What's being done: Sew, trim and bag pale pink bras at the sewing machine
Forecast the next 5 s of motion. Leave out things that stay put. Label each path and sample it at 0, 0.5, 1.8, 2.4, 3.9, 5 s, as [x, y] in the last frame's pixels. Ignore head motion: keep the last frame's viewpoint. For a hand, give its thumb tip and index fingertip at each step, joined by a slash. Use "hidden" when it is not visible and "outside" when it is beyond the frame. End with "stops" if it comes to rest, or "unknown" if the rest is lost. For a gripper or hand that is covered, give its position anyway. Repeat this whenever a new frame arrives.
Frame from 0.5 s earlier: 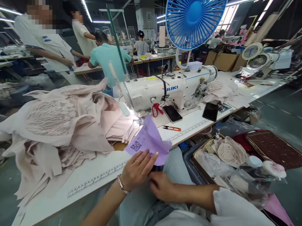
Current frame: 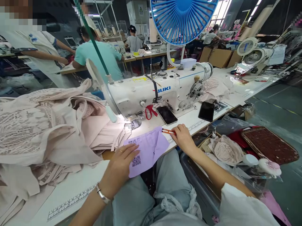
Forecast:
purple paper ticket with QR codes: [146, 151] [150, 145] [146, 136] [151, 131] [151, 136] [151, 136]
orange thread snips: [170, 132] [170, 130] [159, 123] stops
pale pink lace bra: hidden hidden hidden hidden outside [115, 217]
left hand: [130, 156]/[142, 152] [162, 161]/[164, 141] [164, 146]/[161, 136] [166, 145]/[163, 133] outside [3, 157]/outside
right hand: [170, 133]/[171, 131] [173, 133]/[174, 133] [164, 121]/[172, 112] [170, 116]/[174, 113] outside [125, 190]/[120, 185]

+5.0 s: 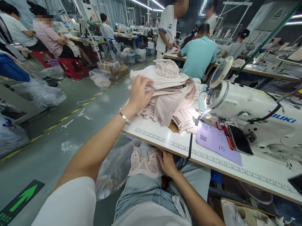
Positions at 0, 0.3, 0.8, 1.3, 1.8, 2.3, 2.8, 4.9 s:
pale pink lace bra: [158, 77] [160, 72] [161, 43] [136, 109] [144, 164] [146, 162] [146, 162] [147, 168]
pale pink lace bra: hidden hidden hidden hidden [168, 82] [168, 82] [168, 82] [142, 148]
left hand: [154, 90]/[152, 85] [162, 77]/[166, 69] [151, 14]/outside [83, 107]/[73, 101] [95, 154]/[92, 151] [116, 172]/[125, 165] [125, 173]/[126, 170] unknown
right hand: [159, 156]/[158, 150] [158, 164]/[152, 161] [191, 67]/[195, 67] [203, 90]/[209, 103] [179, 154]/[190, 154] [173, 171]/[170, 172] [170, 168]/[168, 168] [182, 147]/[180, 148]

